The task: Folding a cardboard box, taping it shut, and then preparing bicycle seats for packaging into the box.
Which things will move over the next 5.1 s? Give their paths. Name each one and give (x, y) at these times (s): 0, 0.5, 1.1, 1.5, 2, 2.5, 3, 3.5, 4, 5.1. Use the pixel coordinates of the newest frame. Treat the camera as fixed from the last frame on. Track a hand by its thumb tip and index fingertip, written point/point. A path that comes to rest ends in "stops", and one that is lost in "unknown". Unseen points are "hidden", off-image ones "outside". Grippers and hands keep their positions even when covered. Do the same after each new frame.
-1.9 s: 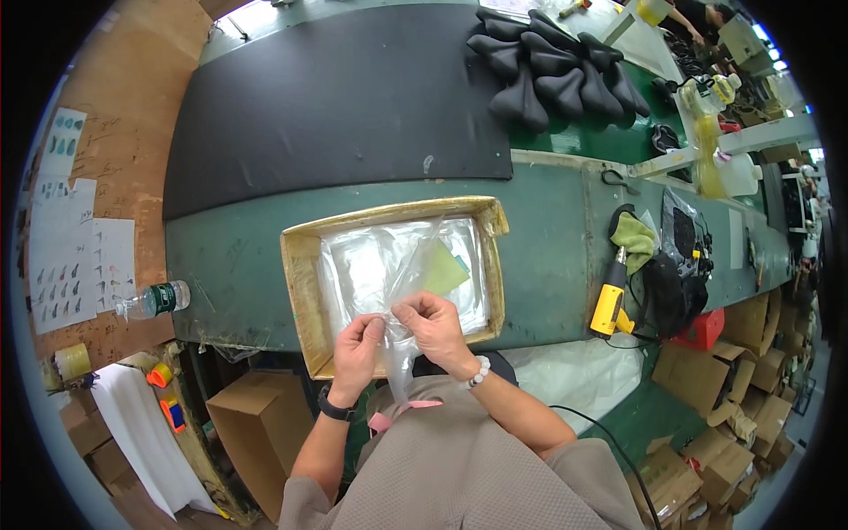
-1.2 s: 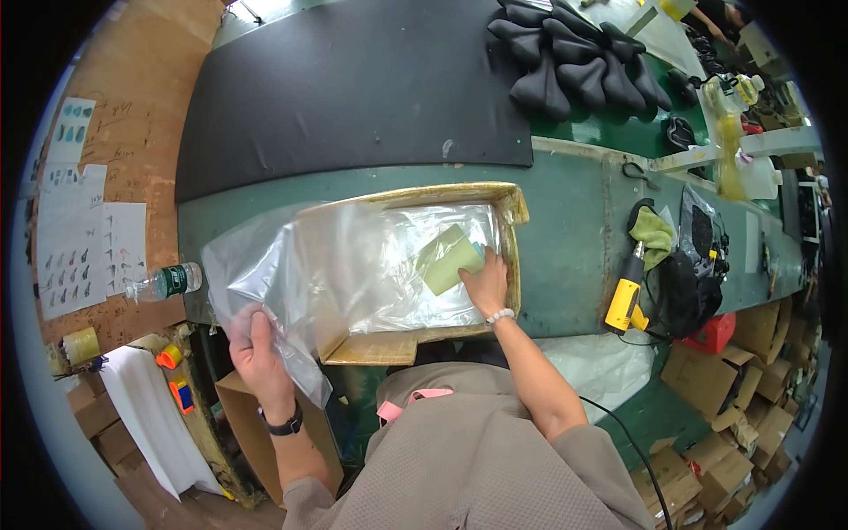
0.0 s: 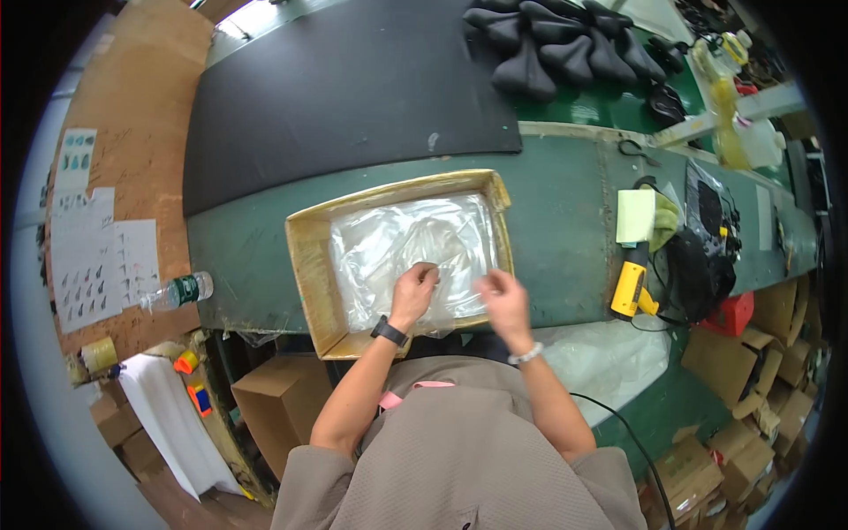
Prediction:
clear plastic bag: (424, 265) (437, 251) (434, 246) (421, 235) (413, 246) (430, 255) (417, 273) (371, 307) (412, 286) (417, 264)
left hand: (433, 271)/(434, 268) (415, 267)/(401, 244) (463, 265)/(455, 259) (435, 276)/(429, 276) (460, 259)/(435, 250) (413, 257)/(420, 261) (401, 246)/(403, 243) (305, 333)/(313, 325) (329, 293)/(341, 287) (461, 275)/(455, 274)
right hand: (477, 283)/(488, 275) (493, 240)/(500, 244) (495, 202)/(510, 201) (483, 211)/(487, 214) (446, 217)/(446, 217) (459, 202)/(451, 200) (384, 302)/(382, 308) (451, 253)/(439, 259) (511, 251)/(507, 250) (464, 288)/(474, 287)

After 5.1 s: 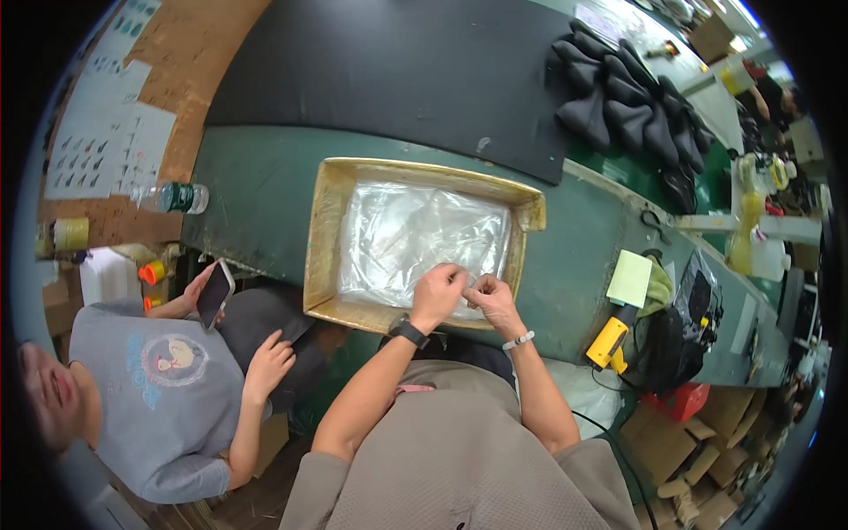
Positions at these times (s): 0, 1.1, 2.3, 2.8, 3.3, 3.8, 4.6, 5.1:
clear plastic bag: (427, 252) (428, 253) (420, 254) (385, 239) stops
black bicycle seat: (586, 117) (586, 117) (577, 138) (471, 275) (452, 306) (399, 310) (546, 332) (561, 264)
left hand: (465, 276)/(459, 273) (471, 292)/(466, 274) (509, 294)/(498, 285) (450, 284)/(443, 250) (460, 337)/(424, 296) (369, 332)/(364, 294) (529, 357)/(527, 336) (468, 290)/(452, 269)
right hand: (464, 289)/(472, 292) (508, 384)/(513, 385) (606, 161)/(588, 157) (559, 282)/(543, 244) (499, 331)/(503, 284) (469, 330)/(459, 288) (589, 327)/(554, 324) (562, 316)/(581, 288)

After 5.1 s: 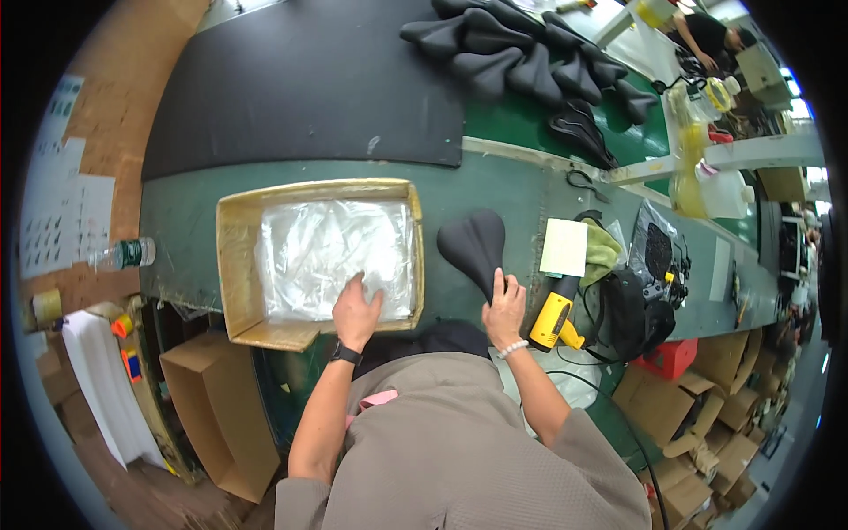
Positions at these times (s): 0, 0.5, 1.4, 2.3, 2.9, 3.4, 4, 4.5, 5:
shallow taped cardboard box: (321, 261) (317, 257) (260, 271) stops
black bicycle seat: (476, 248) (546, 224) stops
green and grey cloth: (599, 250) (599, 250) (447, 185) (420, 250) (467, 222) (444, 211) (441, 229) (450, 223) (458, 207)
large black mat: (305, 86) (305, 86) (305, 86) (305, 86) (305, 86) (305, 86) (305, 86) (323, 110) (319, 119)
left hand: (380, 293)/(361, 275) (239, 288)/(207, 282) (332, 276)/(327, 248) (414, 287)/(398, 291) (428, 241)/(416, 217) (410, 226)/(407, 224) (404, 289)/(398, 283) (378, 149)/(370, 176) (368, 148)/(375, 161)
right hand: (490, 302)/(503, 269) (549, 263)/(571, 261) (489, 208)/(492, 199) (480, 260)/(512, 245) (478, 253)/(490, 252) (471, 206)/(468, 198) (477, 241)/(475, 227) (435, 218)/(443, 196) (444, 201)/(460, 185)

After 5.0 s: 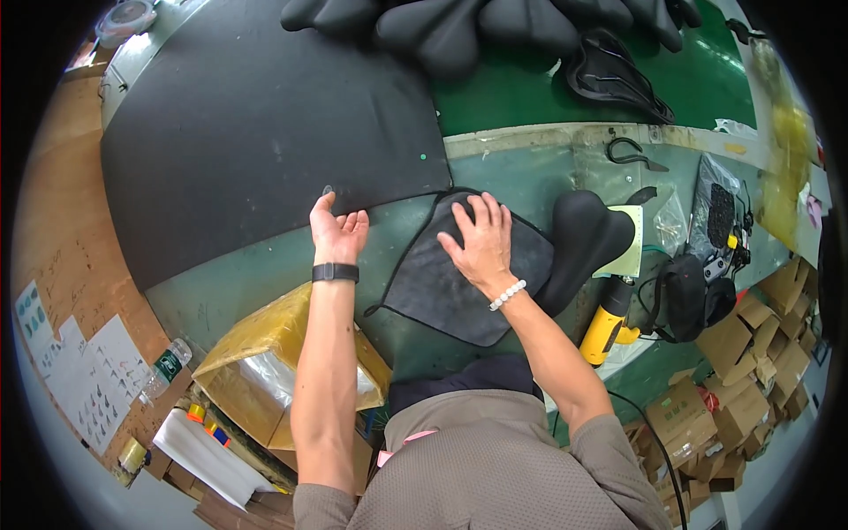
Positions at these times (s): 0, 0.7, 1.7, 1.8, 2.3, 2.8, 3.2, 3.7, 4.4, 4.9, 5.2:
clear plastic bag: (276, 376) (276, 376) (276, 376) (276, 376) (276, 376) (276, 376) (296, 365) (299, 365) (277, 392) stops
black bicycle seat: (584, 241) (584, 241) (584, 241) (586, 240) (477, 254) (475, 283) (468, 351) (410, 388) (360, 447) (366, 452) (377, 447)
green and grey cloth: (464, 270) (453, 271) (462, 253) (463, 258) (446, 279) stops
large black mat: (276, 135) (274, 137) (261, 121) stops
left hand: (329, 193)/(346, 200) (472, 261)/(465, 225) (467, 323)/(462, 289) (466, 327)/(462, 293) (449, 345)/(436, 330) (338, 373)/(312, 375) (334, 351)/(334, 348) (325, 362)/(333, 355) (350, 454)/(328, 421) (343, 454)/(338, 426) (366, 445)/(355, 416)
right hand: (447, 234)/(461, 205) (416, 104)/(430, 117) (558, 295)/(593, 292) (552, 286)/(565, 278) (501, 303)/(513, 280) (496, 309)/(498, 284) (508, 368)/(490, 351) (480, 414)/(470, 379) (459, 464)/(422, 408) (461, 483)/(425, 428) (464, 476)/(435, 420)

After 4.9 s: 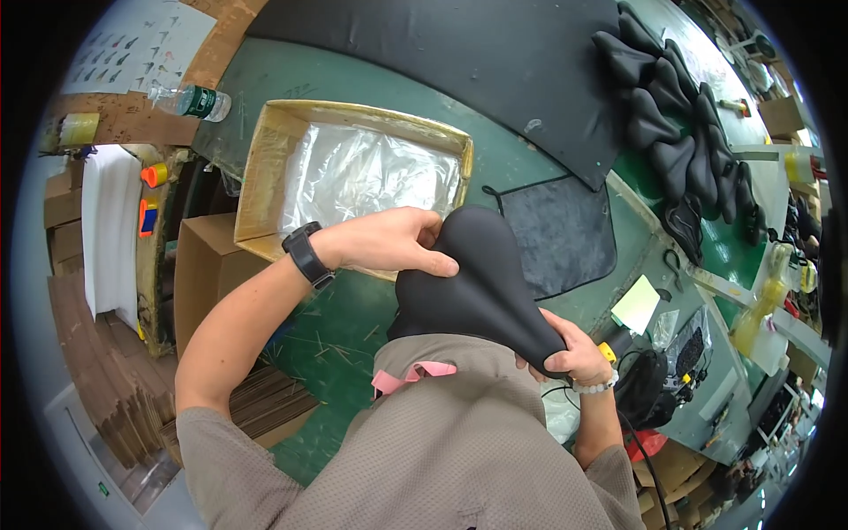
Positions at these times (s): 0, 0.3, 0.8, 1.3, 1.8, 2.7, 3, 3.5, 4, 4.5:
clear plastic bag: (368, 179) (368, 179) (368, 191) (369, 191) (382, 195) (364, 57) (322, 13) outside stops
black bicycle seat: (474, 285) (470, 294) (492, 257) (438, 243) (392, 219) (356, 62) (319, 15) outside stops
black bicycle seat: (649, 122) (649, 122) (649, 122) (649, 122) (649, 122) (649, 122) (644, 116) (587, 170) (573, 244) (583, 260)
left hand: (454, 269)/(436, 250) (460, 285)/(447, 260) (416, 234)/(401, 227) (394, 223)/(402, 227) (431, 265)/(430, 259) (401, 31)/(422, 38) (361, 127)/(367, 131) (572, 207)/(557, 201) (518, 264)/(511, 236) (525, 269)/(518, 246)
right hand: (549, 366)/(516, 309) (535, 371)/(517, 312) (566, 356)/(532, 301) (465, 326)/(497, 261) (429, 301)/(456, 247) (636, 183)/(625, 180) (641, 132)/(624, 129) (577, 236)/(567, 230) (636, 226)/(614, 206) (639, 254)/(633, 230)

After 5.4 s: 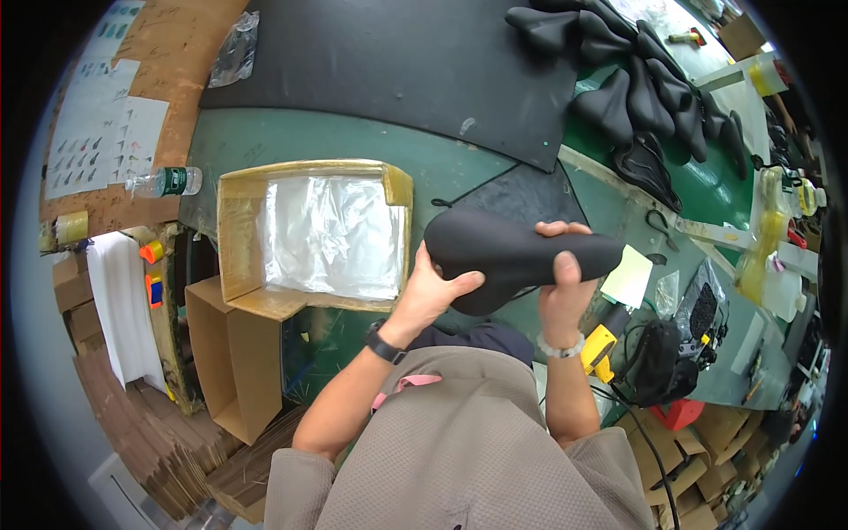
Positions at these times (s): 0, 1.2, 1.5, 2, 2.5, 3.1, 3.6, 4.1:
black bicycle seat: (506, 256) (532, 248) (512, 245) (442, 277) (417, 274) (480, 253) (504, 240) (504, 240)
left hand: (481, 274)/(453, 232) (379, 256)/(376, 255) (369, 249)/(370, 251) (364, 243)/(359, 240) (366, 242)/(364, 245) (374, 243)/(367, 238) (365, 247)/(367, 248) (363, 247)/(365, 250)
right hand: (562, 254)/(568, 226) (580, 293)/(574, 283) (553, 288)/(552, 269) (504, 326)/(506, 289) (475, 331)/(484, 290) (527, 313)/(534, 280) (518, 277)/(532, 262) (371, 241)/(397, 214)

